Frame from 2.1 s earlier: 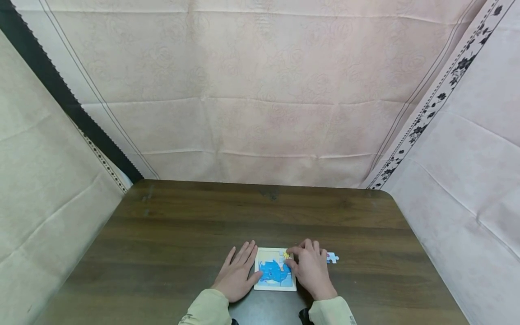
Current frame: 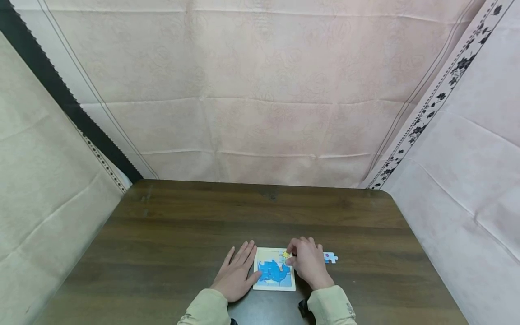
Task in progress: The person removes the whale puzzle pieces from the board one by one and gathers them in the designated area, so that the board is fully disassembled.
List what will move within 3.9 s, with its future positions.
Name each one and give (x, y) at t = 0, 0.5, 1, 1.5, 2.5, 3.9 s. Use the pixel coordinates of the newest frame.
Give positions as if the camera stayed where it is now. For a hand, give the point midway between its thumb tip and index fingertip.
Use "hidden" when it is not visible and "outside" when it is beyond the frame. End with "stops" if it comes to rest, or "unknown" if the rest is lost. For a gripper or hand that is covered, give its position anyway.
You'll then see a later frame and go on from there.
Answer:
puzzle piece with yellow sun: (284, 256) (285, 256) (286, 256) (284, 256) (282, 252) (332, 242)
right hand: (284, 259) (285, 258) (286, 259) (286, 258) (285, 251) (336, 239)

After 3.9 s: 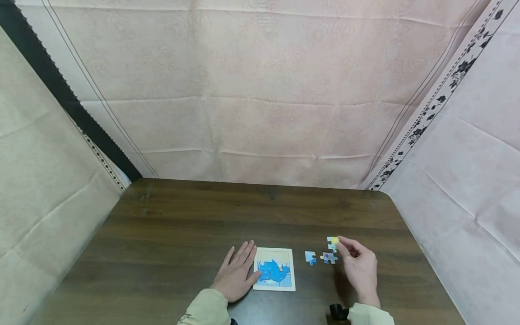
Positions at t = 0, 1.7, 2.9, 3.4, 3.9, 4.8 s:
puzzle piece with yellow sun: (332, 243) (345, 256) stops
right hand: (336, 240) (349, 253) stops

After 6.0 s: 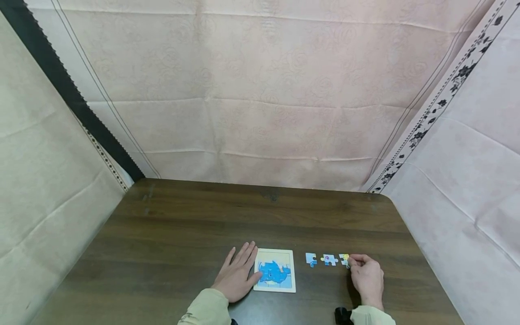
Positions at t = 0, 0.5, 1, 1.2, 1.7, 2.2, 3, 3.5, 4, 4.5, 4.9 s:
right hand: (349, 258) (351, 258) (323, 250) (309, 250) (279, 257) (266, 262) (265, 268) stops

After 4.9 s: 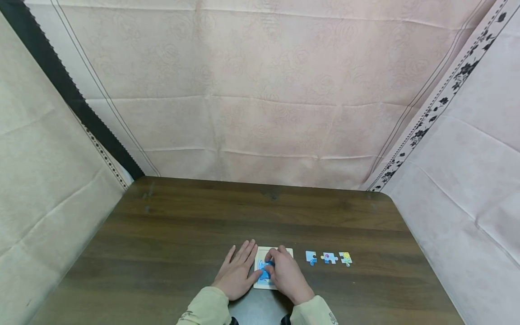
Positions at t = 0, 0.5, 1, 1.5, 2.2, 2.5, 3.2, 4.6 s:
blue whale-head puzzle piece: (264, 266) (264, 266) (264, 266) (264, 265) (264, 266) (265, 263) (290, 256) (313, 272)
right hand: (264, 266) (263, 264) (265, 263) (265, 263) (266, 263) (267, 260) (294, 254) (317, 270)

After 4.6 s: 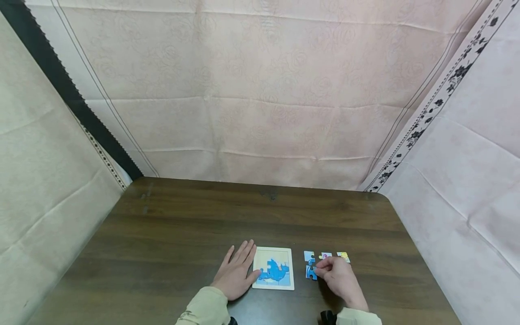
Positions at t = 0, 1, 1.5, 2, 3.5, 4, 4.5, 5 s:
right hand: (315, 270) (314, 271) (315, 271) (314, 272) (271, 265) stops

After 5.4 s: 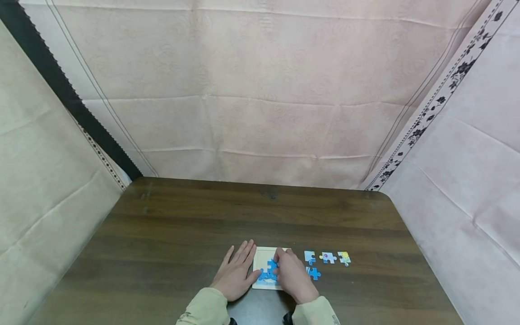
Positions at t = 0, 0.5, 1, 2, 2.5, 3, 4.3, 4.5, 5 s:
blue whale-body puzzle piece: (272, 265) (272, 266) (272, 265) (272, 265) (272, 265) (273, 265) (275, 262) (283, 259) (307, 255)
right hand: (272, 268) (272, 267) (272, 267) (272, 267) (273, 269) (274, 268) (276, 260) (284, 258) (309, 253)

